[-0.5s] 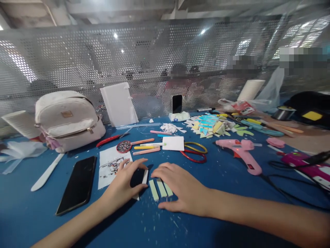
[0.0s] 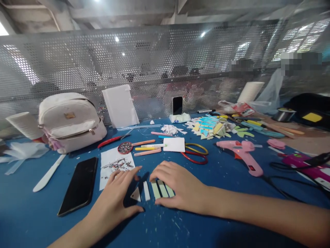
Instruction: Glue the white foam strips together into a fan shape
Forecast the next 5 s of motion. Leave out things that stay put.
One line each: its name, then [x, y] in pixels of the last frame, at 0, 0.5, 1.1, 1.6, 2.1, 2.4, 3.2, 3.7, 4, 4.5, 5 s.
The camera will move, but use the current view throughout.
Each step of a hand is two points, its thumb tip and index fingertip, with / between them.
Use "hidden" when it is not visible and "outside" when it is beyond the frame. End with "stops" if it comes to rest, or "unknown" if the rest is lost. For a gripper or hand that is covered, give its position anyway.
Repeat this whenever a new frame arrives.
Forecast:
white foam strip with green back: [156, 191] [153, 183] [150, 183] [152, 190] stops
white foam strip with green back: [163, 190] [163, 190] [163, 190] [163, 190] [162, 185] [163, 183] [160, 186] stops
left hand: [140, 204]/[142, 169] [142, 194]/[146, 174] [139, 194]/[144, 177] [136, 195]/[142, 170] [136, 195]/[142, 170] [136, 195]/[143, 169] [141, 201]/[145, 168] [141, 198]/[144, 166] [137, 191]/[142, 166] stops
right hand: [156, 206]/[152, 184] [157, 175]/[151, 182] [148, 173]/[148, 177] [153, 182]/[148, 179] [162, 196]/[159, 178] [163, 182]/[164, 185] [161, 194]/[159, 178] [154, 199]/[151, 181] [158, 200]/[152, 178] [167, 201]/[163, 178] [169, 175]/[174, 180]

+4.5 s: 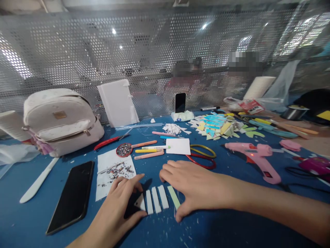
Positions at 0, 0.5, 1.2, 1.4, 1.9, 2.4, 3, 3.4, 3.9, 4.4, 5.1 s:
V-shaped foam fish tail: hidden hidden hidden [186, 186] [185, 184] [177, 188] [179, 189] [182, 192] stops
left hand: [140, 206]/[144, 177] [138, 204]/[144, 177] [137, 205]/[144, 178] [138, 205]/[144, 178] [138, 205]/[144, 178] [139, 205]/[144, 178] [139, 206]/[143, 178] [134, 144]/[134, 133] [145, 121]/[142, 119] [155, 132]/[154, 130] [156, 128]/[156, 124]
right hand: [173, 217]/[167, 187] [175, 186]/[180, 191] [174, 206]/[169, 187] [183, 201]/[174, 181] [191, 185]/[189, 187] [180, 190]/[178, 184] [186, 197]/[180, 185] [192, 206]/[188, 193] [201, 223]/[196, 205] [203, 231]/[197, 212] [201, 232]/[196, 215]

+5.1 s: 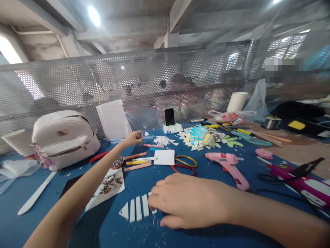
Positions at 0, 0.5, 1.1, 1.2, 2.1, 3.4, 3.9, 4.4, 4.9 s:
coil of clear thread: hidden hidden hidden hidden [118, 132] [126, 126] [131, 127] [128, 123] [126, 122]
left hand: [145, 140]/[146, 137] [131, 124]/[131, 121] [127, 123]/[130, 124] [124, 122]/[128, 123] [112, 116]/[117, 117] [119, 119]/[124, 119] [124, 119]/[128, 119] [117, 119]/[121, 118] [115, 119]/[119, 118]
right hand: [163, 226]/[163, 213] [151, 173]/[149, 172] [129, 135]/[128, 136] [131, 134]/[131, 137] [133, 149]/[131, 149] [129, 118]/[134, 116] [127, 123]/[128, 117] [133, 149]/[133, 148] [128, 135]/[128, 135]

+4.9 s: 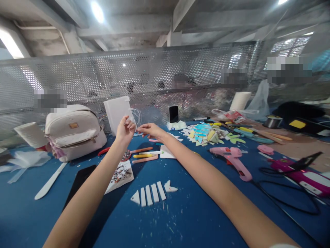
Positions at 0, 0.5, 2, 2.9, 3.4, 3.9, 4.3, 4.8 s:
coil of clear thread: [135, 117] [134, 117] [138, 125] [137, 125] [143, 125] [146, 125] stops
right hand: [137, 129]/[136, 130] [145, 118]/[142, 120] [151, 113]/[150, 114] [163, 105]/[160, 106] [141, 123]/[141, 124] [147, 117]/[145, 119] stops

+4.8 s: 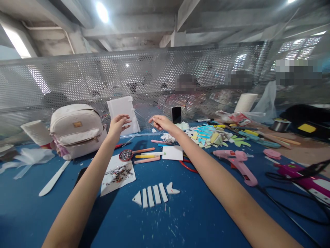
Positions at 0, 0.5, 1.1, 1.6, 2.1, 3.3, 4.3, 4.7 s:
coil of clear thread: [150, 125] [152, 119] [156, 119] [158, 123] [159, 131] [159, 159] [164, 164] [164, 164]
left hand: [128, 116]/[129, 115] [150, 133]/[152, 132] [154, 130]/[154, 126] [140, 115]/[140, 114] [123, 108]/[127, 110] [144, 152]/[143, 155] [132, 186]/[137, 189] [132, 185]/[138, 189]
right hand: [150, 118]/[148, 120] [153, 112]/[150, 114] [158, 110]/[156, 111] [162, 112]/[160, 113] unknown

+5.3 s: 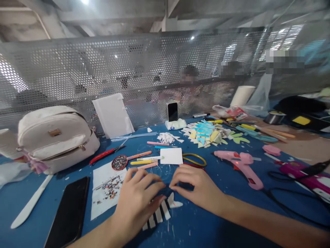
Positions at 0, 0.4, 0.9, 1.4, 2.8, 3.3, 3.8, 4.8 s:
coil of clear thread: [164, 169] [164, 169] [164, 169] [164, 169] [164, 169] [164, 169] [154, 150] [135, 116]
red and yellow handled scissors: [189, 161] [189, 161] [189, 163] [210, 149] hidden [221, 203] [217, 210] [217, 210]
white rectangular foam card: [171, 156] [171, 156] [171, 156] [172, 156] [175, 165] stops
left hand: [164, 189]/[166, 187] [164, 182]/[167, 187] [158, 178]/[164, 183] [152, 172]/[156, 177] [143, 156]/[146, 160] [136, 210]/[143, 215] [141, 239]/[149, 244] [141, 235]/[147, 239]
right hand: [171, 184]/[172, 189] [177, 180]/[173, 173] [196, 166]/[193, 164] [222, 147]/[224, 147] unknown

